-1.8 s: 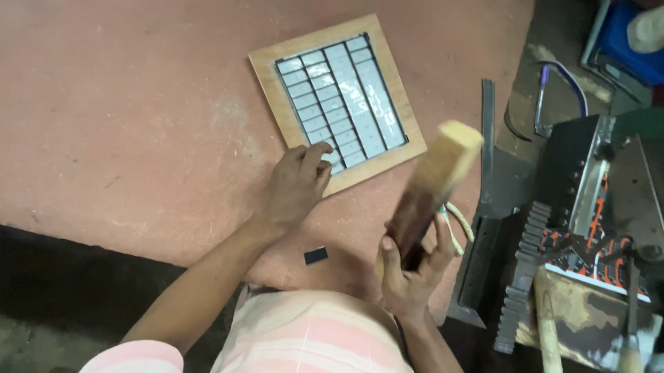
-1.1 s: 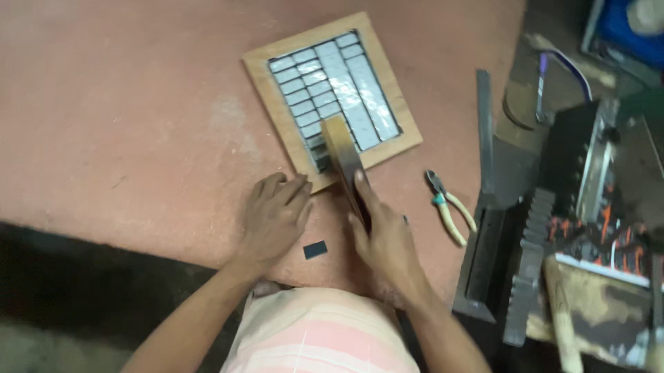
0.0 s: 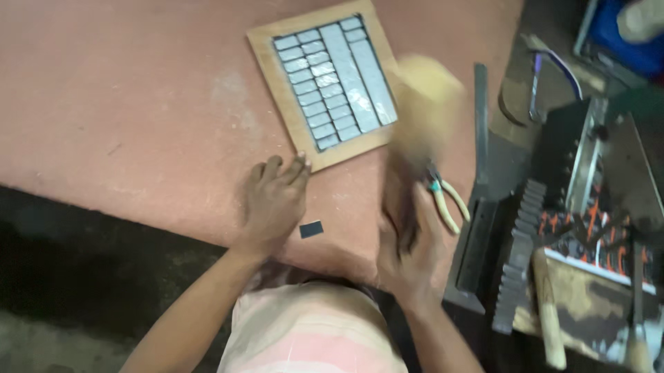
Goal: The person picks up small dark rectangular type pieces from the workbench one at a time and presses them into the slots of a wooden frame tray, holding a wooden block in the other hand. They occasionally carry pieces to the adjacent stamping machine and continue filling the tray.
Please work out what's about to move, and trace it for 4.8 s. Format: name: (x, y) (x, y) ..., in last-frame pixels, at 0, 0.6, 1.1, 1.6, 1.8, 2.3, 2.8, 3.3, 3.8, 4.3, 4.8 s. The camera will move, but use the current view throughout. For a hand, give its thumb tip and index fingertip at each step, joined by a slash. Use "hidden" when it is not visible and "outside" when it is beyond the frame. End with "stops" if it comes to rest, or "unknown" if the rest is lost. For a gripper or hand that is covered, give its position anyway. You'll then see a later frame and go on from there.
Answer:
wooden block: (415, 150) (330, 135) (361, 155) (402, 181) (360, 171) (479, 174) (424, 82) (358, 100) (325, 67) (434, 157) (487, 233)
left hand: (302, 180)/(308, 158) (300, 181)/(308, 158) (299, 183)/(310, 157) (301, 185)/(310, 161) (301, 188)/(308, 165) (305, 186)/(310, 163) (308, 180)/(311, 155) (288, 229)/(299, 205) (237, 294)/(238, 272) (240, 309)/(236, 297) (283, 296)/(282, 276)
right hand: (384, 200)/(420, 164) (349, 187)/(353, 149) (370, 210)/(387, 172) (378, 227)/(403, 194) (369, 229)/(381, 195) (420, 195)/(450, 170) (406, 73)/(427, 47) (341, 79)/(354, 62) (321, 35)/(332, 24) (451, 149)/(452, 129) (543, 224)/(536, 215)

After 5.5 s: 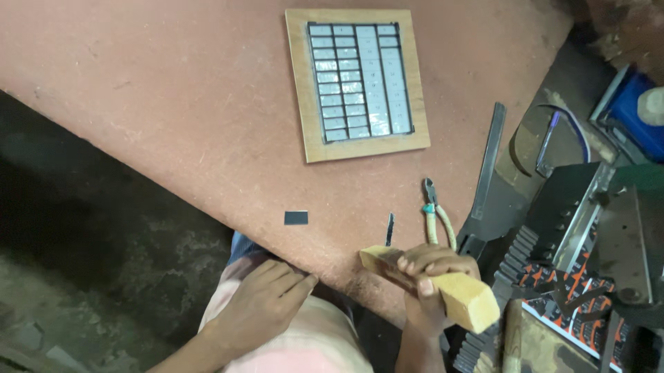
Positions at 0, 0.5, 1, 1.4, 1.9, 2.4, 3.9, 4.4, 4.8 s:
wooden block: (427, 285) (425, 271) (519, 89) outside (400, 37) (462, 149) stops
thin dark metal strip: (390, 230) (390, 230) (390, 230) (390, 230) (390, 230) (390, 230) (390, 234) (409, 243) (409, 243)
left hand: (303, 296)/(312, 280) (297, 226)/(307, 195) (310, 174)/(317, 146) (314, 174)/(316, 150) (315, 179)/(314, 151) (319, 176)/(319, 146) (296, 232)/(297, 223) (292, 225)/(294, 217) (288, 224)/(292, 218)
right hand: (424, 280)/(437, 272) (420, 258)/(435, 253) (539, 70)/(560, 45) outside (386, 12)/(384, 15) (382, 177)/(403, 146) (386, 245)/(405, 234) (405, 257)/(413, 251) (409, 259)/(413, 256)

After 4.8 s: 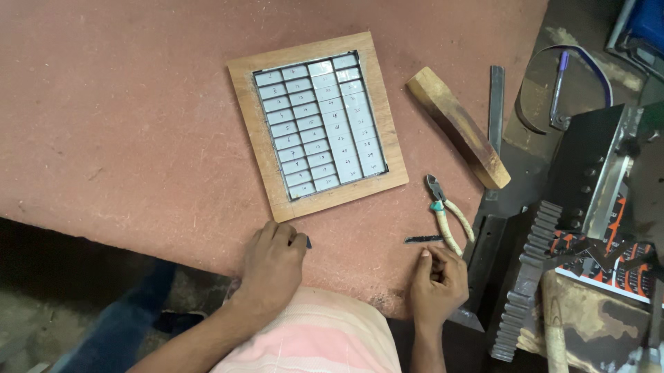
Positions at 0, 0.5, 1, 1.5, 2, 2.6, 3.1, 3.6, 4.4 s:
small dark rectangular piece: (308, 242) (324, 212) (330, 60) (326, 65) (328, 67) (330, 81) (335, 104) (336, 112) (350, 153)
left hand: (297, 250)/(300, 243) (314, 215)/(318, 211) (325, 59)/(331, 52) (322, 63)/(330, 53) (319, 59)/(328, 52) (324, 72)/(334, 67) (328, 102)/(334, 93) (327, 107)/(331, 104) (343, 153)/(345, 148)

